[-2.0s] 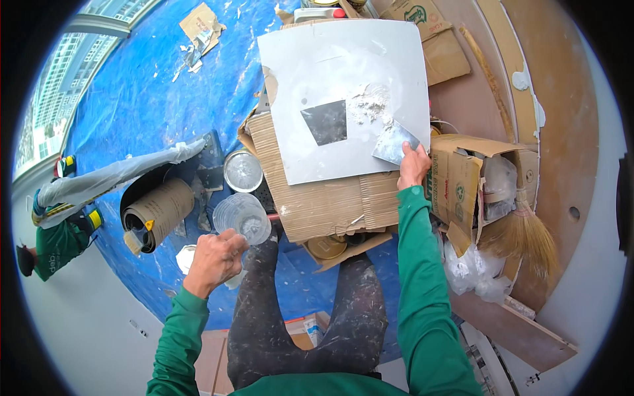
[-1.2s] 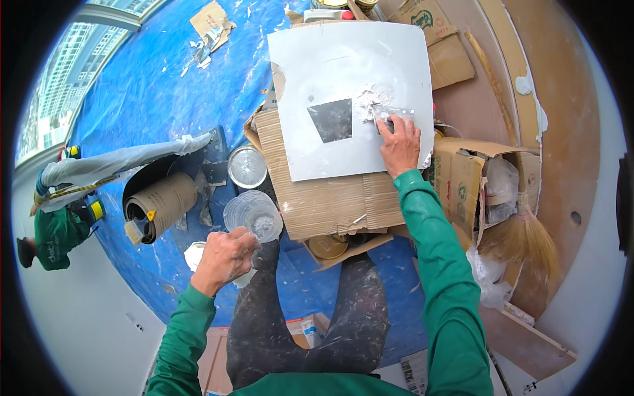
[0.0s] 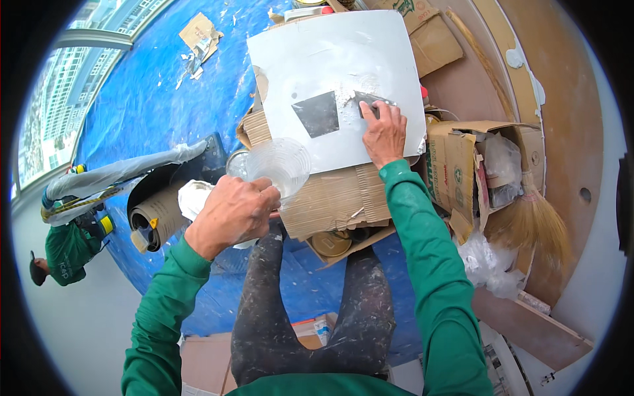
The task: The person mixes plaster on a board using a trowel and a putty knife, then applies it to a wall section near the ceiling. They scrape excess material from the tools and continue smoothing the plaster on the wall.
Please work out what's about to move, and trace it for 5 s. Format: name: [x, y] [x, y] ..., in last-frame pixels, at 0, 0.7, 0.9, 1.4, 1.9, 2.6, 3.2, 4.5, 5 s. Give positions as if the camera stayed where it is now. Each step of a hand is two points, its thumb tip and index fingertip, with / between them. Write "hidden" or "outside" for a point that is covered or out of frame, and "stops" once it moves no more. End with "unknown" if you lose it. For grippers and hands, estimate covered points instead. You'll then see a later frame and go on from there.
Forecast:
clear plastic cup: [276, 168] [323, 114] [328, 111] [339, 104] [339, 98] [338, 91] [342, 89] [288, 133] [249, 237]
flat metal putty scraper: [372, 105] [387, 125] [383, 126] [381, 133] [378, 131] [378, 130] [374, 129] [381, 121] [368, 105]
crumpled white rag: [198, 202] [234, 109] [242, 100] [276, 88] [282, 89] [287, 85] [291, 82] [204, 171] [194, 278]
left hand: [263, 207]/[267, 206] [290, 130]/[292, 128] [296, 124]/[297, 123] [318, 105]/[315, 99] [320, 101]/[316, 97] [320, 91]/[316, 88] [325, 87]/[322, 84] [264, 166]/[268, 165] [244, 267]/[241, 267]
right hand: [372, 123]/[364, 107] [388, 116]/[389, 115] [389, 120]/[387, 121] [383, 130]/[382, 139] [376, 128]/[376, 135] [375, 127]/[378, 139] [373, 126]/[378, 138] [383, 115]/[381, 121] [361, 123]/[361, 112]

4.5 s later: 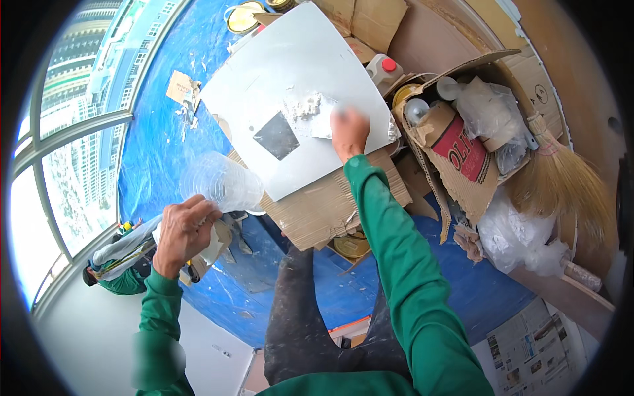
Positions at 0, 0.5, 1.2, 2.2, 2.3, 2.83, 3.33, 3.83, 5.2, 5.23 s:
clear plastic cup: [223, 183] [239, 265] [207, 293] outside outside [521, 382] [520, 380] [507, 390] outside outside
flat metal putty scraper: [328, 123] [302, 117] [305, 150] hidden hidden hidden hidden hidden hidden hidden
crumpled white rag: [168, 236] [204, 302] [172, 318] outside outside [397, 369] [416, 361] [434, 380] hidden hidden
left hand: [213, 216]/[213, 215] [240, 289]/[237, 290] [216, 324]/[212, 322] outside outside [525, 381]/[526, 380] [521, 379]/[523, 378] [509, 389]/[510, 389] outside outside
right hand: [336, 113]/[340, 118] [314, 132]/[309, 121] [315, 279]/[326, 261] outside outside/[474, 393] [404, 372]/[398, 370] [430, 358]/[420, 353] [442, 378]/[433, 376] [444, 369]/[445, 365] [441, 373]/[442, 369]

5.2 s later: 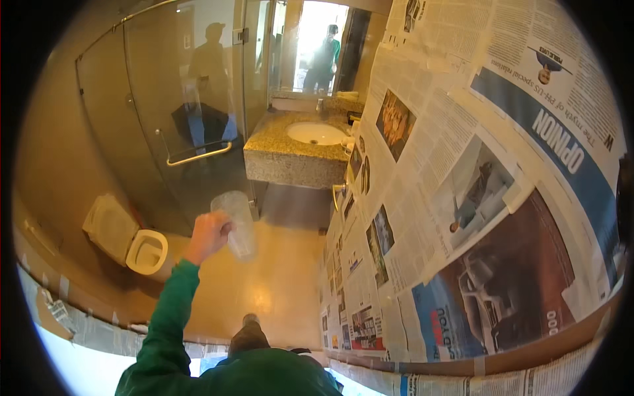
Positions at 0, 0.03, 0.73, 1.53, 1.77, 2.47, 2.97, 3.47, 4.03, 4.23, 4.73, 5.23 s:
clear plastic cup: [235, 224] [237, 214] [270, 126] hidden hidden hidden hidden hidden hidden hidden hidden hidden
crumpled white rag: hidden hidden hidden [287, 376] [281, 386] outside outside outside [458, 388] [399, 384] [486, 354] [548, 338]
left hand: [230, 230]/[227, 229] [233, 219]/[230, 218] [270, 120]/[271, 120] [302, 143]/[304, 137] [317, 185]/[322, 180] [324, 371]/[333, 370] outside outside [466, 381]/[461, 382] [412, 377]/[408, 376] [494, 343]/[488, 342] [552, 332]/[549, 333]
right hand: [357, 375]/[357, 378] [357, 371]/[357, 373] [325, 302]/[327, 310] [291, 372]/[281, 381] [285, 380]/[274, 388] outside outside outside outside outside [531, 382]/[527, 383] [532, 371]/[529, 371]

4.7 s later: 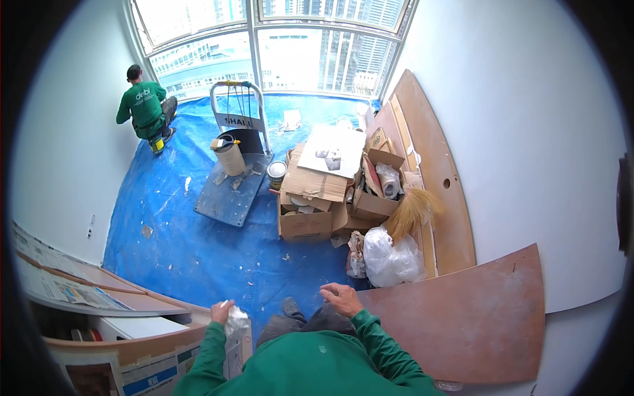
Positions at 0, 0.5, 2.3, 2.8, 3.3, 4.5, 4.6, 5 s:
flat metal putty scraper: [333, 163] [333, 163] [319, 167] [328, 169] [322, 160] [323, 153] [330, 161] [346, 164]
flat metal putty scraper: [321, 153] [321, 153] [313, 145] [311, 147] [307, 138] [306, 143] [302, 147] [301, 146]
crumpled white rag: [236, 323] [246, 205] [304, 168] [304, 171] [296, 158] [291, 159] stops
left hand: [221, 309]/[219, 312] [244, 182]/[243, 189] [310, 158]/[300, 155] [310, 160]/[300, 159] [301, 148]/[300, 151] [298, 152]/[297, 153] stops
right hand: [313, 292]/[313, 289] [317, 208]/[315, 212] [318, 170]/[325, 174] [332, 169]/[332, 175] [325, 159]/[327, 163] [325, 152]/[326, 150] [332, 155]/[334, 157] [347, 156]/[350, 159]

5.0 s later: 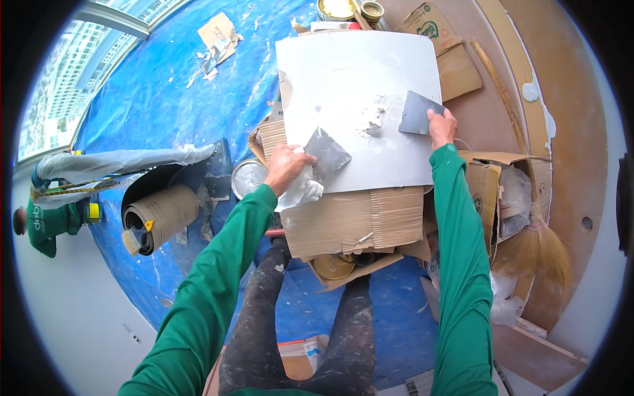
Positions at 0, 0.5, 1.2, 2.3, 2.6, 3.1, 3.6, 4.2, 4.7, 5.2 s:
flat metal putty scraper: [420, 114] [373, 101] [395, 161] [387, 154] [388, 128] [417, 140] [396, 130] [401, 134] [366, 114] [372, 118]
flat metal putty scraper: [326, 152] [332, 144] [331, 123] [349, 148] [355, 148] [331, 134] [339, 134] [326, 145] [339, 135] [341, 134]
crumpled white rag: [301, 188] [316, 179] [301, 142] [338, 183] [342, 184] [311, 166] [318, 166] [314, 179] [326, 174] [332, 173]
left hand: [314, 159]/[309, 160] [320, 149]/[314, 149] [317, 115]/[313, 113] [336, 150]/[331, 151] [339, 150]/[336, 148] [318, 132]/[317, 135] [327, 133]/[322, 137] [320, 146]/[314, 151] [331, 140]/[325, 142] [329, 138]/[326, 142]
right hand: [429, 109]/[433, 109] [388, 100]/[378, 92] [405, 158]/[408, 157] [381, 169]/[370, 153] [385, 149]/[374, 129] [424, 130]/[425, 127] [401, 123]/[408, 127] [413, 133]/[415, 131] [378, 114]/[371, 104] [381, 133]/[368, 115]

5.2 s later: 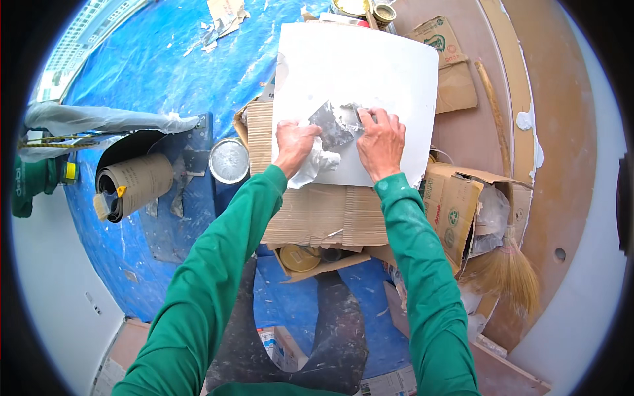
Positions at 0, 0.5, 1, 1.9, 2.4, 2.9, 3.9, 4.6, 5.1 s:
flat metal putty scraper: [365, 116] [394, 149] [363, 129] [382, 134] [362, 160] outside outside outside outside
flat metal putty scraper: [330, 126] [318, 117] [331, 116] [309, 120] [225, 163] outside outside outside outside
crumpled white rag: [314, 163] [292, 148] [298, 138] [273, 168] [211, 225] outside outside outside outside
left hand: [317, 128]/[314, 131] [304, 116]/[301, 117] [324, 110]/[318, 103] [283, 123]/[286, 112] [199, 178]/[205, 161] outside outside outside outside
right hand: [370, 132]/[361, 112] [404, 144]/[403, 144] [371, 123]/[373, 125] [390, 153]/[384, 131] [364, 171]/[363, 156] outside outside outside outside

